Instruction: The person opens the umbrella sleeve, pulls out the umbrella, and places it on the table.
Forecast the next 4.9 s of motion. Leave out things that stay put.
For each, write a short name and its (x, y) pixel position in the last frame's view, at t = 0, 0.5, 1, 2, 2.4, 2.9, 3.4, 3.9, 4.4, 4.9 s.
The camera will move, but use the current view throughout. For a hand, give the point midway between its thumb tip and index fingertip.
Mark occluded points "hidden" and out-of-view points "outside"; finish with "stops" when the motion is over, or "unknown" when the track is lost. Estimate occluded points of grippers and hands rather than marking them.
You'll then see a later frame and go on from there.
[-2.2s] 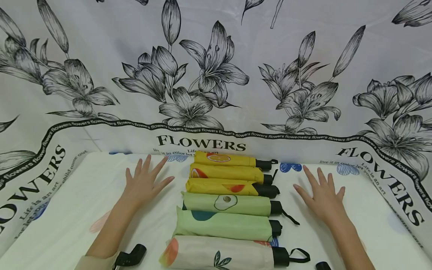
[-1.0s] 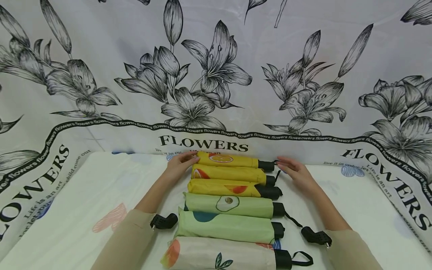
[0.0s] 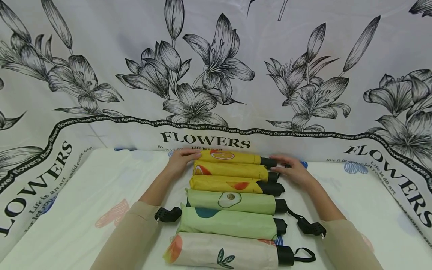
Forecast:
black and yellow folding umbrella: (268, 162) (268, 162) (269, 161) (272, 160) (273, 160) (275, 161) (276, 161) (277, 161) (279, 162) (288, 162)
right hand: (267, 163) (268, 164) (272, 163) (286, 159) (288, 160) (297, 162) (302, 163) (303, 162) (306, 162) (318, 161)

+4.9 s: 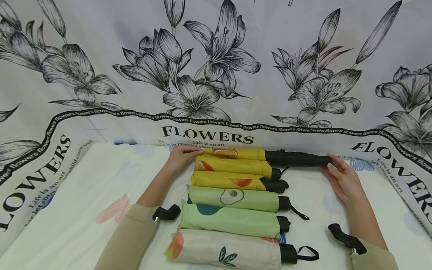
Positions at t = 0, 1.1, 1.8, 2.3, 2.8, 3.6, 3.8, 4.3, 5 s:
black and yellow folding umbrella: (292, 158) (304, 159) (314, 162) stops
left hand: (197, 152) (197, 152) (197, 151) (197, 151) (197, 150) (190, 157) (191, 160) stops
right hand: (323, 158) (338, 158) (354, 163) (353, 163) (351, 164) (346, 158) (336, 157) (318, 158) (290, 165)

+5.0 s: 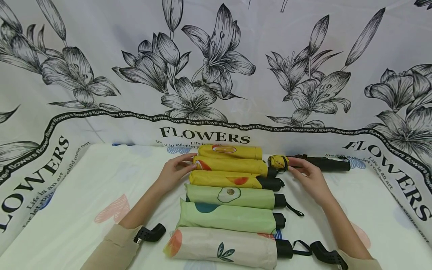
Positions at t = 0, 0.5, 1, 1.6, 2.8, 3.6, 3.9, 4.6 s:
black and yellow folding umbrella: (271, 172) (271, 172) (272, 172) (273, 172) (275, 172) (276, 173) (277, 173) (282, 171)
right hand: (285, 164) (274, 170) (271, 171) (269, 171) (277, 172) (279, 175) (279, 175) (295, 174)

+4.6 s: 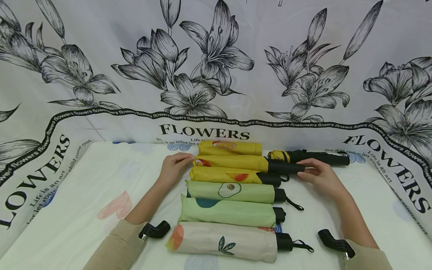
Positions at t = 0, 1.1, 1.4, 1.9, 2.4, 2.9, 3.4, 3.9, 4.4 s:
black and yellow folding umbrella: (281, 167) (286, 167) (288, 168) (296, 169) (301, 169) (301, 170) (302, 170) (302, 170) (310, 171)
right hand: (294, 170) (305, 171) (311, 172) (326, 172) (332, 172) (326, 172) (310, 170) (310, 171) (326, 172)

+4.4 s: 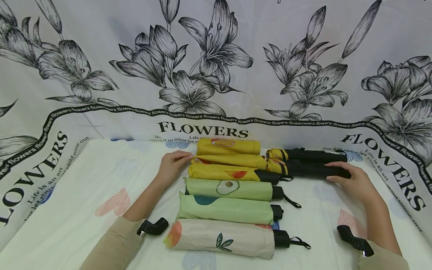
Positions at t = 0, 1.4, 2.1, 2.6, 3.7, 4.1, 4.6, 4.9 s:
left hand: (187, 157) (185, 154) (184, 166) (186, 169) stops
right hand: (323, 170) (336, 162) (317, 160) (290, 164) (271, 178) (270, 178) (274, 178) (281, 179)

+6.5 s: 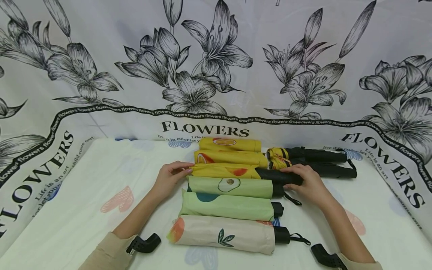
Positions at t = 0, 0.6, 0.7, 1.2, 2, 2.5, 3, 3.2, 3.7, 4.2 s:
black and yellow folding umbrella: (276, 176) (278, 176) (279, 176) (283, 177) (285, 177) (286, 177) (290, 177) (291, 177) (311, 179) (320, 180)
right hand: (279, 179) (284, 179) (287, 180) (294, 180) (309, 178) (297, 181) (301, 181) (305, 181) (327, 182) (339, 182)

